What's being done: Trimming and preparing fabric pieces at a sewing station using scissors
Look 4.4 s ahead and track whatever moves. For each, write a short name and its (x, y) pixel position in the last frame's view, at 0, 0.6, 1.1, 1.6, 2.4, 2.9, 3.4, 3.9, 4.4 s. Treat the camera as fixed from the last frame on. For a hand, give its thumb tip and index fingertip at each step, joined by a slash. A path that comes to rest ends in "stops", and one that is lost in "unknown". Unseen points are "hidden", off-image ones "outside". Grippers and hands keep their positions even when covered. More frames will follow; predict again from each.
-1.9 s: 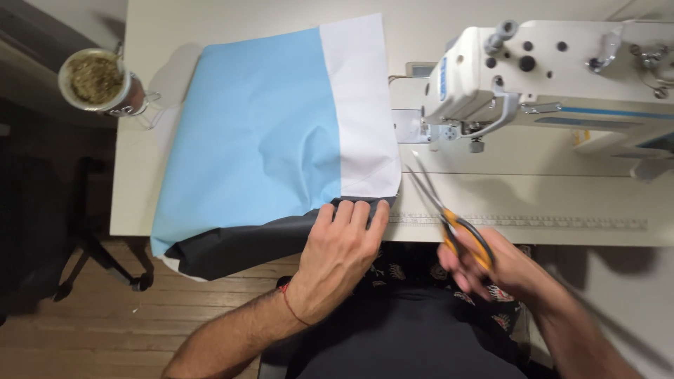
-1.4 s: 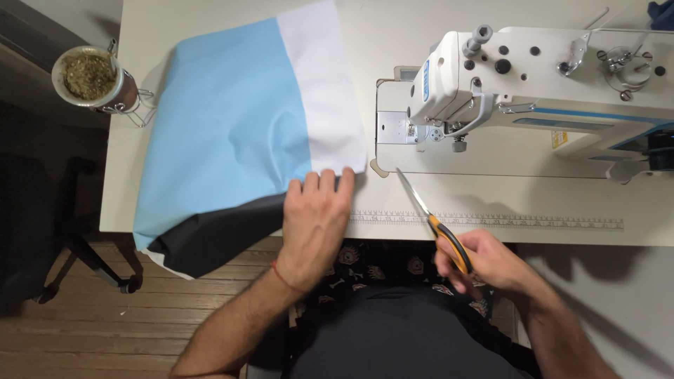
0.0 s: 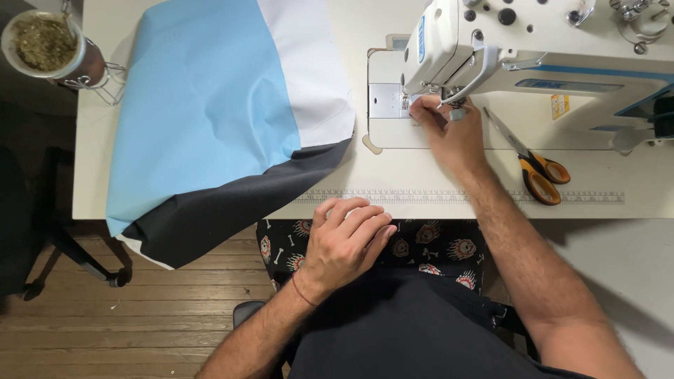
blue, white and black sewn fabric piece: (226, 121) (226, 121) (226, 121) (226, 121) (226, 121) (258, 135) (272, 117) (266, 120) (262, 129)
left hand: (389, 225)/(390, 220) (395, 221)/(395, 214) (438, 195)/(424, 133) (435, 188)/(414, 123) (345, 218)/(324, 175) (333, 186)/(323, 190) (329, 166)/(330, 156) (321, 153)/(325, 145) (321, 154)/(321, 146)
right hand: (409, 111)/(411, 107) (421, 172)/(414, 171) (455, 156)/(447, 153) (475, 101)/(476, 105) (465, 95)/(459, 93) (367, 215)/(361, 201) (370, 219)/(367, 196) (477, 168)/(482, 166) (546, 183)/(563, 172)

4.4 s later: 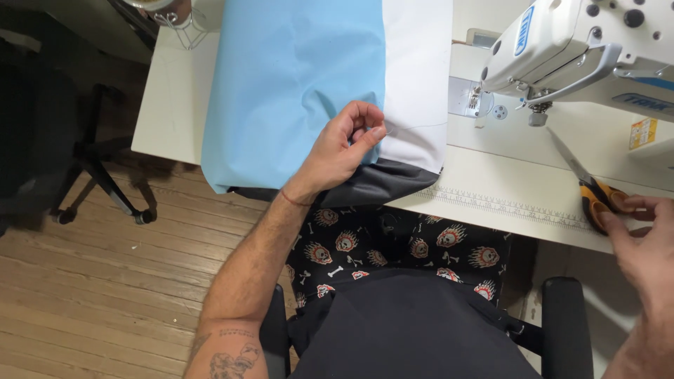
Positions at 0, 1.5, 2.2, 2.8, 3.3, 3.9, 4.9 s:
blue, white and black sewn fabric piece: (329, 93) (323, 96) (326, 109) (325, 98) (339, 132) (336, 152) (339, 135)
orange and black scissors: (592, 186) (463, 184) (582, 200) (575, 216) (526, 249) (444, 166) (497, 230)
left hand: (381, 129)/(382, 121) (356, 115)/(355, 105) (351, 248)/(327, 205) outside (400, 30)/(398, 22) (363, 54)/(363, 55) (129, 106)/(128, 91)
right hand: (606, 211)/(628, 203) (479, 217)/(501, 218) (592, 229)/(604, 211) (583, 242)/(589, 232) (513, 272)/(531, 266) (445, 173)/(427, 203) (520, 252)/(533, 241)

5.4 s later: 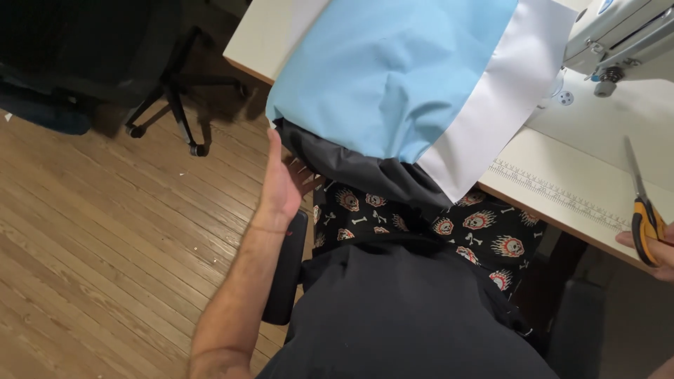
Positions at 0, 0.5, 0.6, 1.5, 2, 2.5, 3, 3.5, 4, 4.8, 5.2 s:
blue, white and black sewn fabric piece: (405, 89) (379, 105) (367, 112) (347, 149) (277, 162) (422, 119) (428, 129) (419, 134) (429, 152) (407, 146) (400, 148)
orange and black scissors: (584, 200) (636, 210) (651, 213) stops
left hand: (273, 131)/(308, 135) (258, 128)/(259, 120) (239, 126)/(240, 120) (134, 140)/(164, 128) (29, 209)/(61, 146) (502, 17)/outside (439, 95)/(444, 88) (420, 208)/(423, 199) (431, 178)/(424, 162) (495, 87)/(488, 71) (504, 67)/(479, 78)

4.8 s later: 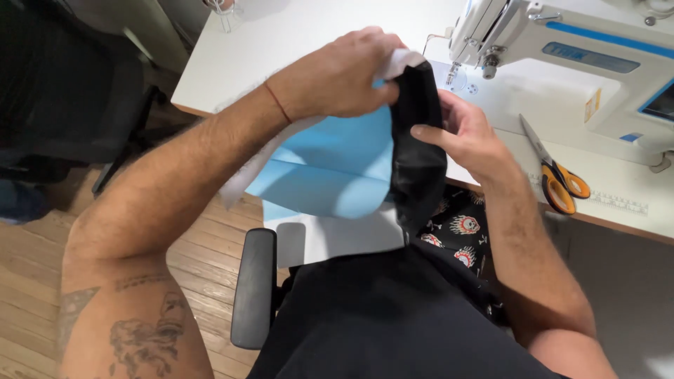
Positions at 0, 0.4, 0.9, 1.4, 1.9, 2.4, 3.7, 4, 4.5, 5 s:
blue, white and black sewn fabric piece: (353, 158) (349, 160) (371, 169) (386, 171) (397, 194) (399, 194) (412, 192) (388, 170) (334, 126) (329, 148)
left hand: (392, 86)/(384, 75) (395, 70)/(378, 81) (426, 97)/(403, 105) (461, 114)/(456, 124) (466, 172)/(459, 149) (431, 125)/(446, 112) (443, 143)/(441, 134) (389, 73)/(381, 77) (290, 3)/(282, 27) (143, 52)/(168, 47)
right hand: (414, 136)/(413, 98) (418, 116)/(422, 128) (429, 150)/(433, 153) (470, 148)/(460, 145) (470, 162)/(475, 179) (482, 149)/(515, 134) (448, 149)/(449, 149) (452, 157)/(466, 141) (456, 149)/(467, 139) (453, 136)/(462, 110)

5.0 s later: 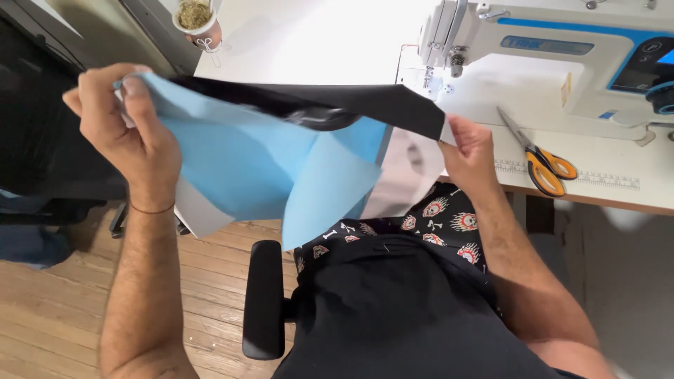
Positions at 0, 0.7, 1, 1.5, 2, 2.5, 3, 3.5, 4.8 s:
blue, white and black sewn fabric piece: (305, 153) (335, 171) (365, 184) (364, 189) (308, 155) (302, 159) (339, 177) (357, 175) (296, 157)
left hand: (126, 84)/(150, 79) (195, 162)/(202, 144) (279, 201)/(287, 154) (249, 227)/(254, 193) (200, 75)/(189, 73) (179, 101)/(173, 119) (150, 131)/(170, 172) (224, 110)/(226, 109) unknown
right hand: (425, 129)/(431, 105) (418, 123)/(420, 116) (431, 116)/(426, 114) (455, 138)/(469, 150) (440, 201)/(466, 204) (411, 226)/(430, 216) (473, 181)/(482, 177) (469, 180)/(477, 206) (425, 148)/(420, 140)

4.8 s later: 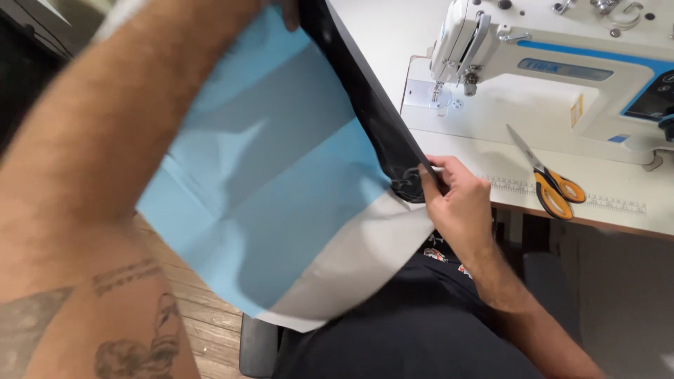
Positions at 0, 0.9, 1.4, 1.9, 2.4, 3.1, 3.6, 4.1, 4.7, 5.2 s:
blue, white and black sewn fabric piece: (295, 174) (302, 142) (306, 279) (344, 215) (369, 216) (383, 213) (388, 212) (400, 202) (407, 226) (386, 324)
right hand: (427, 170)/(422, 162) (419, 178)/(416, 164) (430, 197)/(406, 172) (405, 143)/(416, 141) (443, 176)/(457, 184) (453, 160)/(454, 168) (457, 159)/(467, 160) (528, 160)/(476, 163) (434, 233)/(440, 233) (421, 302)/(430, 304)

